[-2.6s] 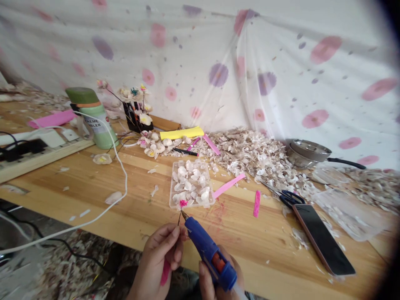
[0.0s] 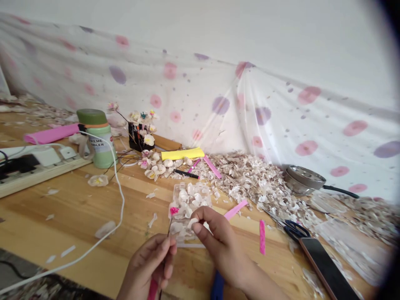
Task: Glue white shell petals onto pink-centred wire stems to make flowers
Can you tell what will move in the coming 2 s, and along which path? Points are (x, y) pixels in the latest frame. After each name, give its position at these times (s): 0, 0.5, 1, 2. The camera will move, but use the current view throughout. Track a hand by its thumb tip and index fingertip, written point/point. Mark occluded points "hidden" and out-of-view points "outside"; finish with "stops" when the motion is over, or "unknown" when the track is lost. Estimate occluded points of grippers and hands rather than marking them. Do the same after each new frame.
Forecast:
wire stem with pink centre: (172, 220) (183, 226) (185, 228) (186, 229)
left hand: (173, 240)/(173, 244) (186, 245)/(185, 252) (186, 245)/(187, 256) (189, 247)/(188, 256)

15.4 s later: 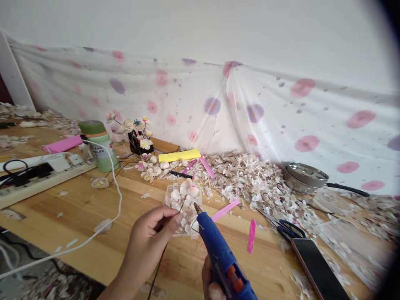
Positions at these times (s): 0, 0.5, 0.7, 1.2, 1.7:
blue hot glue gun: hidden (222, 241) (220, 241) (217, 238) (212, 235)
wire stem with pink centre: (182, 206) (163, 194) (175, 180) (177, 179) (169, 174)
left hand: (180, 214)/(180, 220) (167, 196)/(167, 201) (173, 190)/(173, 197) (174, 185)/(174, 189) (173, 178)/(174, 183)

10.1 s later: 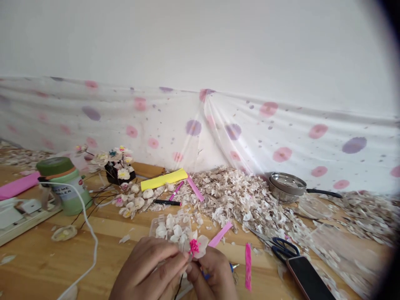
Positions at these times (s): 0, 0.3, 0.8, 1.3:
right hand: (185, 267)/(177, 259) (184, 272)/(179, 266) (183, 272)/(176, 269) (181, 272)/(180, 282)

